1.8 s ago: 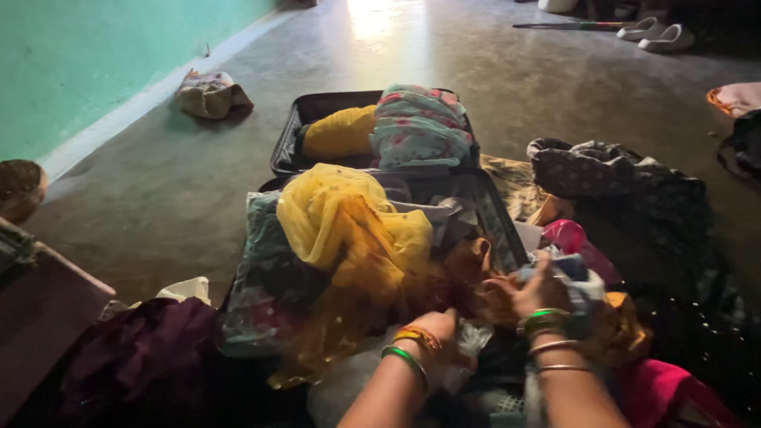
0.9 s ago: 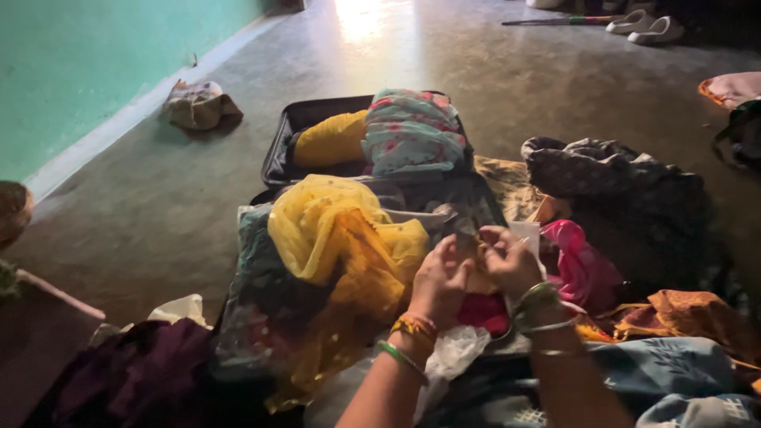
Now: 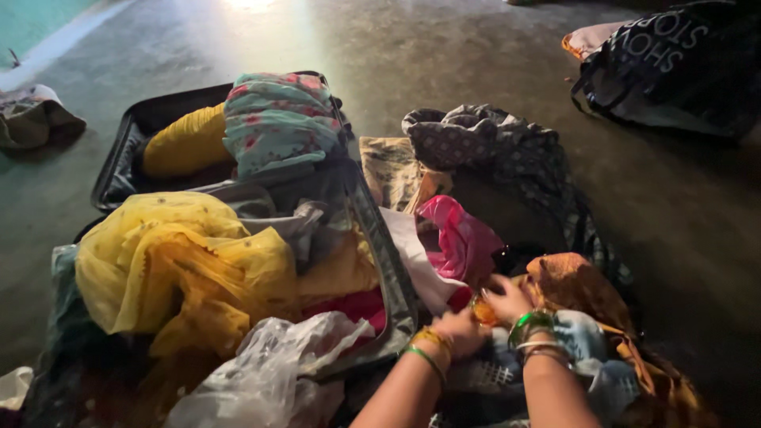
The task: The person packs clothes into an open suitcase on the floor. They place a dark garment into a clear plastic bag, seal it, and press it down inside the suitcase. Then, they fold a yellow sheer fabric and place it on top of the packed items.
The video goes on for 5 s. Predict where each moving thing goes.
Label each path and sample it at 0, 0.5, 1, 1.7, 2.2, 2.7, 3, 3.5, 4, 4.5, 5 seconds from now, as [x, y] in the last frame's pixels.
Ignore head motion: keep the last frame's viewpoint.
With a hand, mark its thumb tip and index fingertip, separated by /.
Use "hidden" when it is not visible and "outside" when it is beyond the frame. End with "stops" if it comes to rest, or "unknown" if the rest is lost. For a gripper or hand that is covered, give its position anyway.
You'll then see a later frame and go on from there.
black sequined garment: [518, 258] [509, 257] [520, 240] [261, 287] [186, 359] outside outside [251, 417] [206, 389] [168, 222] [139, 280]
yellow sheer fabric: [184, 273] [184, 273] [184, 273] [184, 273] [184, 273] [114, 282] [184, 265] [178, 353] outside outside outside
white plastic carry bag: [274, 371] [274, 371] [274, 371] [274, 371] [274, 371] [274, 371] [274, 371] [274, 371] [274, 371] [262, 330] outside
orange cloth with gold trim: [571, 295] [473, 345] stops
left hand: [494, 330]/[476, 306] [475, 350]/[471, 320] [454, 240]/[421, 194] outside [40, 377]/outside outside outside [217, 360]/[206, 345] outside [179, 349]/[171, 331] [91, 408]/[88, 383]
right hand: [484, 296]/[499, 275] [513, 269]/[510, 249] [530, 216]/[548, 203] [196, 111]/[172, 59] [145, 272]/[141, 261] [179, 328]/[163, 241] [237, 330]/[235, 327] [249, 391]/[230, 380] [228, 324]/[205, 299] [206, 171]/[168, 156] [129, 266]/[98, 188]

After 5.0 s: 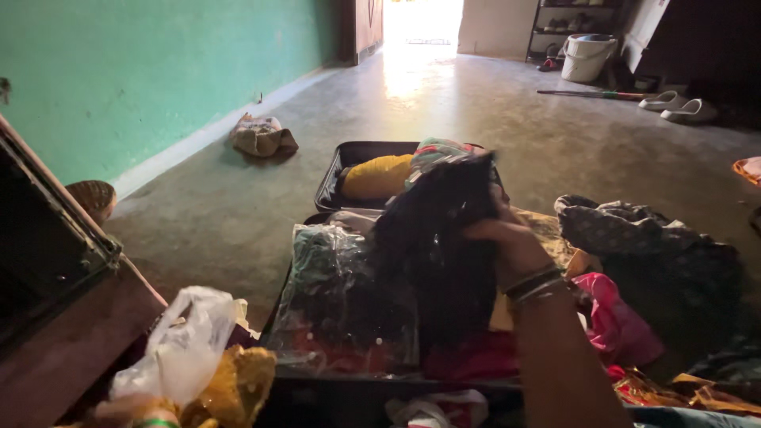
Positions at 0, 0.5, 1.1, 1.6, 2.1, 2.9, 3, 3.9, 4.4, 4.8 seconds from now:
black sequined garment: [442, 244] [452, 342] [393, 186] [367, 286] [377, 216] [383, 281] [384, 278] [420, 315] [425, 307] [423, 304]
white plastic carry bag: [181, 351] [207, 340] stops
left hand: [307, 332]/[306, 314] [423, 337]/[429, 320] [350, 141]/[359, 124] [263, 163]/[258, 157] [264, 245]/[263, 234] [292, 349]/[291, 335] [292, 336]/[288, 328] [372, 291]/[380, 271] [406, 236]/[401, 214] [416, 212]/[400, 210]
right hand: [472, 230]/[458, 181] [440, 222]/[437, 215] [474, 165]/[466, 152] [453, 286]/[464, 274] [487, 237]/[488, 218] [482, 330]/[474, 319] [487, 322]/[481, 307] [446, 253]/[447, 236] [426, 239]/[414, 227] [428, 215]/[440, 205]

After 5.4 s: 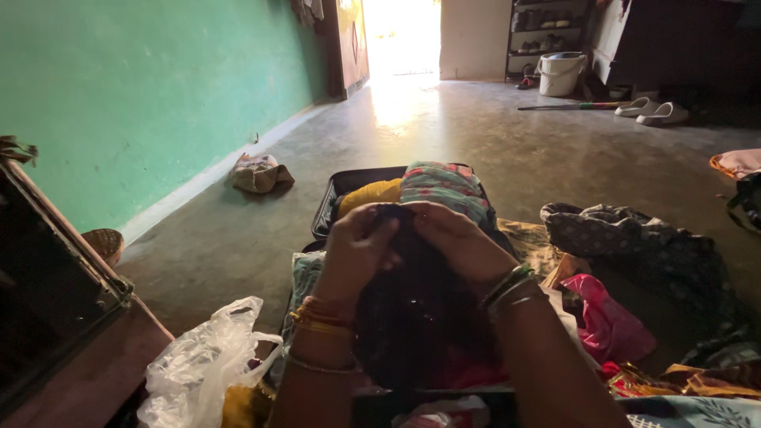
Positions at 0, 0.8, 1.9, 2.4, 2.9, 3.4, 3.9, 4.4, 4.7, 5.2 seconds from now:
black sequined garment: [414, 309] [375, 263] [376, 275] [367, 291] [379, 328] [381, 328] [372, 356] [387, 360] [385, 270] [349, 290]
left hand: [395, 222]/[393, 206] [358, 186]/[347, 176] [295, 213]/[283, 219] [309, 222]/[298, 223] [332, 235]/[326, 237] [365, 277]/[360, 272] [400, 341]/[392, 344] [386, 329]/[377, 335] [339, 194]/[329, 194] [347, 231]/[342, 235]
right hand: [419, 223]/[405, 213] [409, 316]/[409, 304] [444, 260]/[425, 252] [408, 268]/[420, 240] [415, 330]/[412, 294] [418, 312]/[409, 296] [416, 378]/[415, 378] [428, 373]/[417, 356] [424, 247]/[423, 234] [390, 290]/[377, 271]

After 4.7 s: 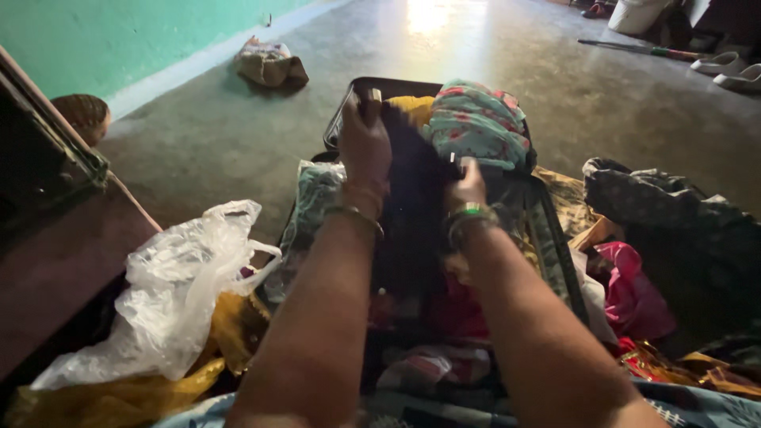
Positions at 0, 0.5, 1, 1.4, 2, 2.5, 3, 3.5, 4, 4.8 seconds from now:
black sequined garment: [410, 196] [367, 211] [363, 210] [366, 210] [367, 216] [363, 207] [364, 217] [363, 221] [365, 218] [372, 208]
left hand: [376, 95]/[362, 95] [378, 144]/[370, 148] [394, 186]/[386, 178] [379, 212]/[376, 188] [377, 226]/[369, 204] [376, 239]/[362, 210] [372, 230]/[366, 207] [373, 231]/[364, 209] [374, 232]/[365, 209] [378, 239]/[365, 209]
right hand: [454, 178]/[456, 164] [408, 219]/[397, 197] [384, 197]/[383, 198] [380, 198]/[384, 174] [383, 208]/[393, 188] [346, 217]/[343, 199] [371, 217]/[381, 189] [375, 240]/[387, 213] [385, 214]/[398, 193] [363, 230]/[368, 197]

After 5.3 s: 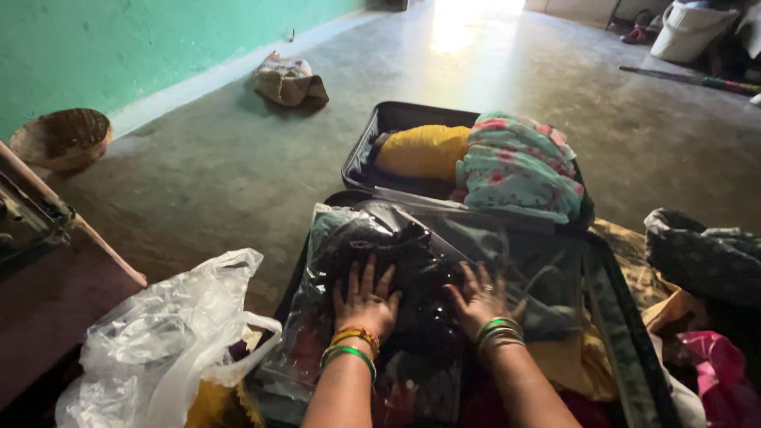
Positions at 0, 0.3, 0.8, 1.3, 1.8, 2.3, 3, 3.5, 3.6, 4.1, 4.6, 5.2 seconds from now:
black sequined garment: [404, 279] [390, 273] [396, 282] [391, 279] [394, 288] [390, 277] [388, 277] [396, 284] [397, 285] [396, 282] [395, 284] [403, 300]
grey suitcase divider flap: [511, 262] [511, 262] [511, 262] [511, 262] [511, 262] [511, 262] [511, 262] [511, 262] [511, 262] [511, 262] [511, 262] [474, 227]
right hand: [446, 289]/[466, 262] [388, 296]/[408, 250] [447, 312]/[464, 282] [395, 324]/[405, 288] [453, 304]/[487, 271] [405, 315]/[412, 287] [389, 325]/[394, 285] [466, 288]/[472, 273] [472, 287]/[476, 261] [407, 312]/[422, 275] [403, 324]/[421, 285] [503, 235]/[497, 230]

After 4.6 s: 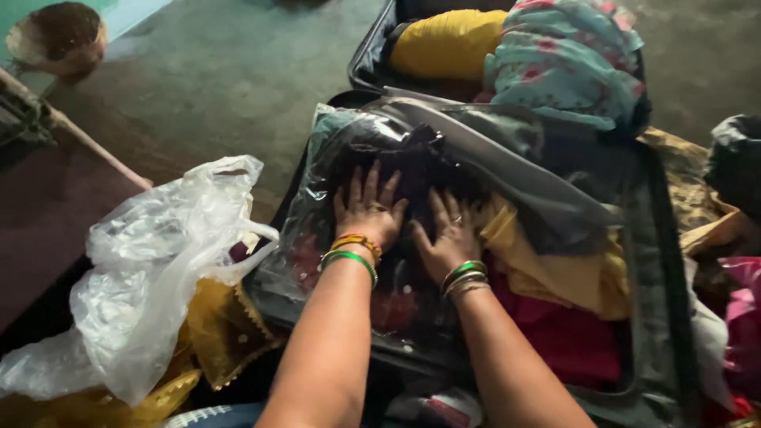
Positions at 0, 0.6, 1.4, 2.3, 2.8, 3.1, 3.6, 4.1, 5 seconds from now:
black sequined garment: [404, 190] [412, 207] [395, 193] [430, 200] [436, 200] [446, 204] [429, 198] [414, 210] [258, 234]
grey suitcase divider flap: [529, 172] [498, 127] [541, 70] [542, 78] [549, 74] [551, 75] [545, 86] stops
clear plastic packet of clothes: [321, 226] [321, 226] [321, 226] [321, 226] [321, 226] [321, 226] [321, 226] [321, 226] [390, 211]
left hand: [403, 205]/[394, 172] [409, 210]/[400, 178] [486, 162]/[485, 140] [444, 112]/[442, 99] [473, 107]/[470, 52] [498, 94]/[458, 92] [465, 168]/[448, 137] [418, 240]/[436, 207] [305, 266]/[243, 256]
right hand: [410, 230]/[432, 192] [531, 138]/[525, 132] [434, 209]/[452, 185] [441, 225]/[466, 188] [445, 219]/[472, 184] [447, 219]/[473, 183] [444, 219]/[469, 186] [453, 268]/[486, 251] [405, 238]/[410, 235]

